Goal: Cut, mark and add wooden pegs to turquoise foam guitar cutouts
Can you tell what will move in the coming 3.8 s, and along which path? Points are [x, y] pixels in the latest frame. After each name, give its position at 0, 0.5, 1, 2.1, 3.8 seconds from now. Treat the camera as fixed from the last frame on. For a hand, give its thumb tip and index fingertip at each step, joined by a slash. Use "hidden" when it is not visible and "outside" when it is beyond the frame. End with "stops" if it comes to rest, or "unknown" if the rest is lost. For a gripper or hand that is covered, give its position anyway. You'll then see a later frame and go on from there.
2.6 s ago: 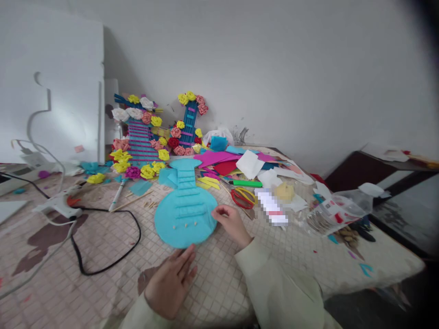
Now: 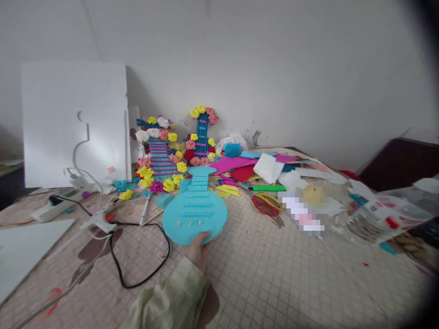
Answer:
turquoise foam guitar cutout: [196, 209] [196, 208] [190, 200] [192, 209] [194, 196]
small wooden peg: hidden hidden hidden [211, 210] [215, 222]
left hand: [209, 230]/[193, 218] [207, 228]/[194, 214] [189, 220]/[189, 211] [208, 229]/[196, 215] [210, 228]/[197, 218]

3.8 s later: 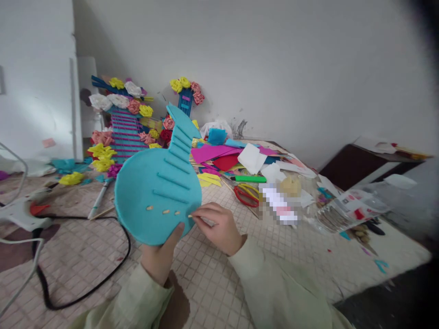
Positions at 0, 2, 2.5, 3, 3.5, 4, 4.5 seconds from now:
turquoise foam guitar cutout: [165, 184] [171, 187] [170, 189] [170, 191] [168, 191] [168, 191] [162, 193]
right hand: [195, 217]/[188, 218] [188, 219]/[185, 218] [187, 219]/[186, 224] [187, 219]/[184, 226] [186, 220]/[182, 228] [185, 220]/[180, 226] [188, 215]/[182, 219]

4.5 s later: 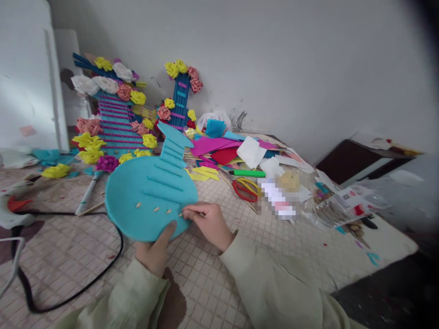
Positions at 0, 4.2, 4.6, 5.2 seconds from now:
turquoise foam guitar cutout: [156, 187] [196, 201] [192, 197] [163, 151]
white hot glue gun: [6, 208] [269, 232] [247, 192] [258, 165]
small wooden peg: [180, 214] [223, 221] [218, 212] [200, 182]
left hand: [175, 219]/[159, 205] [155, 223]/[151, 219] [165, 201]/[164, 201] [163, 191]/[151, 173]
right hand: [185, 211]/[179, 216] [266, 241]/[257, 238] [246, 190]/[242, 194] [251, 170]/[242, 170]

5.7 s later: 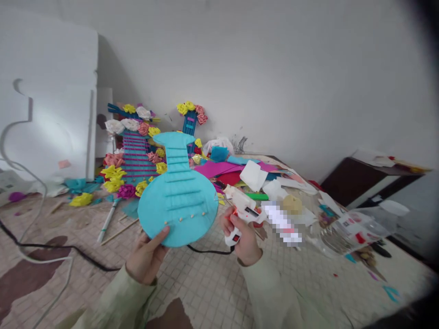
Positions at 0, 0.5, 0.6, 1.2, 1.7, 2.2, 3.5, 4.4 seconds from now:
turquoise foam guitar cutout: [178, 196] [175, 209] [174, 211] [178, 216] [177, 216] [177, 217] [173, 217] [187, 214]
white hot glue gun: [242, 207] [228, 250] [223, 256] [214, 256] [214, 256] [214, 257] hidden [252, 209]
small wooden peg: [204, 213] hidden hidden hidden hidden hidden [196, 229] [210, 232]
left hand: [172, 227]/[164, 214] [167, 234]/[164, 224] [172, 238]/[168, 226] [184, 249]/[180, 236] [183, 253]/[178, 237] [183, 252]/[178, 237] [162, 237]/[155, 237] [160, 244]/[158, 232]
right hand: [231, 216]/[228, 218] [214, 253]/[211, 248] [214, 260]/[211, 253] [210, 261]/[213, 254] [208, 260]/[214, 255] [209, 259]/[216, 257] unknown

